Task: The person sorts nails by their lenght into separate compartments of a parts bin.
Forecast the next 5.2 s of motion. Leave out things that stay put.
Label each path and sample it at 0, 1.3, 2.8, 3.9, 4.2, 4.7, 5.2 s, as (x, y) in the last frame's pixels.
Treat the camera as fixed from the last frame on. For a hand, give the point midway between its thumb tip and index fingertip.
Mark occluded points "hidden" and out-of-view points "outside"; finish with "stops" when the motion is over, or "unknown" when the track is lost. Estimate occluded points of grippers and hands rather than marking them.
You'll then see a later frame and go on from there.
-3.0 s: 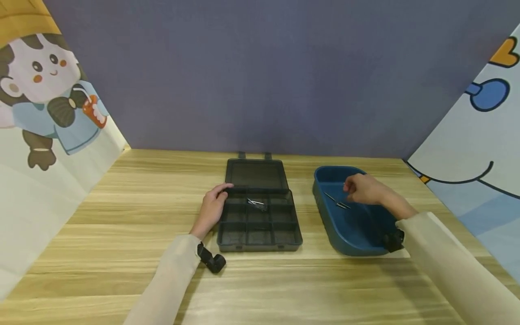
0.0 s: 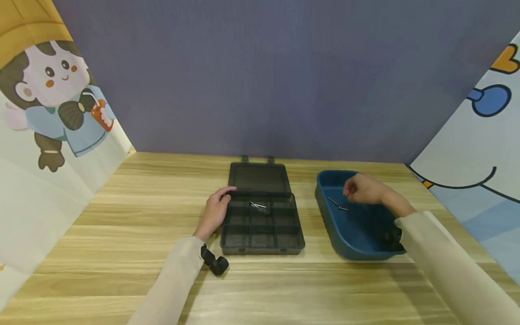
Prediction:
short silver nail: (348, 198) (297, 209) (262, 215) (263, 217) (263, 220) (262, 225) (262, 225)
right hand: (351, 199) (302, 211) (266, 216) (266, 217) (273, 214) (301, 203) (334, 200)

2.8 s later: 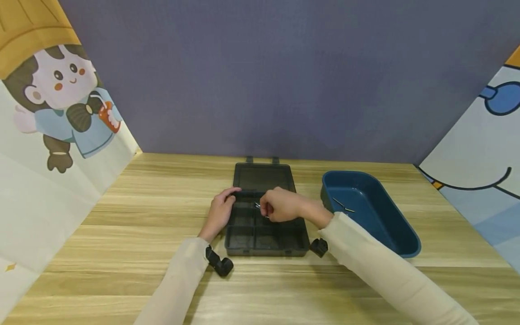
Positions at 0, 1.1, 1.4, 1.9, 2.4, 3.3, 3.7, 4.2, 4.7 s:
right hand: (270, 218) (271, 218) (277, 216) (306, 205) (339, 202) (353, 204) (352, 211) (354, 214) (354, 215)

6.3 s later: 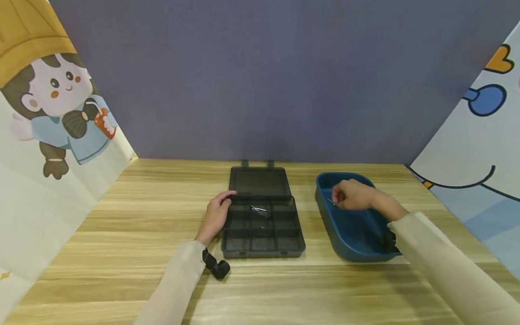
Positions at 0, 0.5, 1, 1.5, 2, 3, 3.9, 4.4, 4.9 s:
short silver nail: (336, 203) (327, 204) (308, 204) (289, 207) (272, 212) (261, 220) (262, 227) hidden hidden
right hand: (342, 206) (332, 206) (314, 205) (294, 208) (277, 213) (265, 221) (281, 215) (311, 204) (326, 198)

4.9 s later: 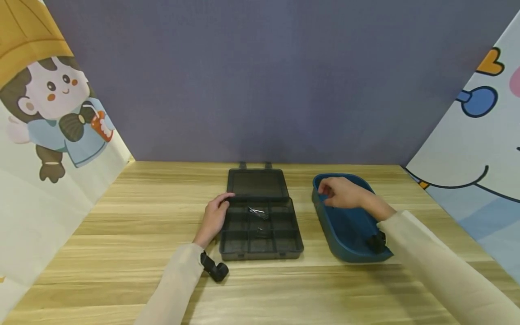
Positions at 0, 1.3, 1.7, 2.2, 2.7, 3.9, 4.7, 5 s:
silver nail: hidden hidden hidden hidden (329, 206) (338, 206) (324, 193) (310, 192)
right hand: (324, 199) (324, 209) (325, 213) (325, 213) (325, 212) (345, 207) (330, 195) (317, 194)

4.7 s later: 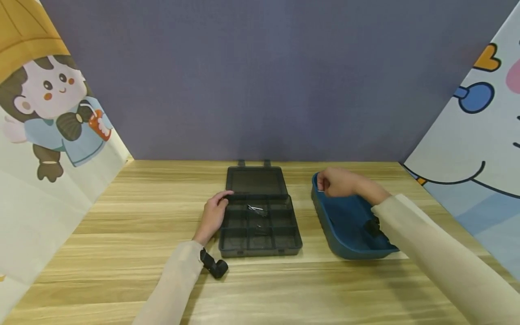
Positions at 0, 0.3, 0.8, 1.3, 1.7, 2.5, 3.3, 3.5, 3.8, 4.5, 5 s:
silver nail: (322, 190) (309, 190) (285, 198) (266, 213) (262, 218) hidden (260, 227) stops
right hand: (328, 192) (315, 192) (291, 200) (272, 216) (268, 219) (265, 218) (320, 204) (329, 205) (327, 208) (320, 209) (325, 212)

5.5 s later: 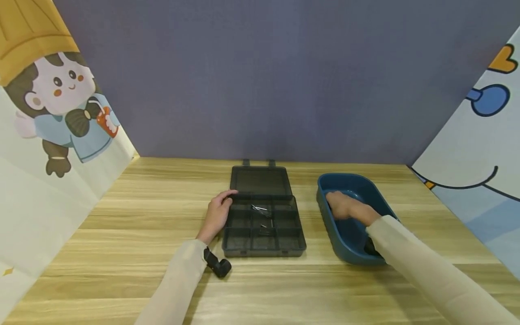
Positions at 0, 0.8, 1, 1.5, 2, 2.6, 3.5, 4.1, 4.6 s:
dark translucent parts bin lid: (260, 181) (260, 181) (260, 181) (260, 181) (260, 181) (260, 181) (261, 176) (263, 160) (265, 192)
silver nail: hidden (328, 193) (316, 193) (289, 202) (268, 211) (263, 217) hidden hidden hidden
left hand: (235, 195) (235, 195) (235, 195) (234, 196) (235, 196) (234, 196) (228, 179) (224, 162) (224, 176)
right hand: (331, 211) (334, 198) (322, 195) (292, 204) (272, 213) (266, 215) (288, 182) (299, 155) (302, 176)

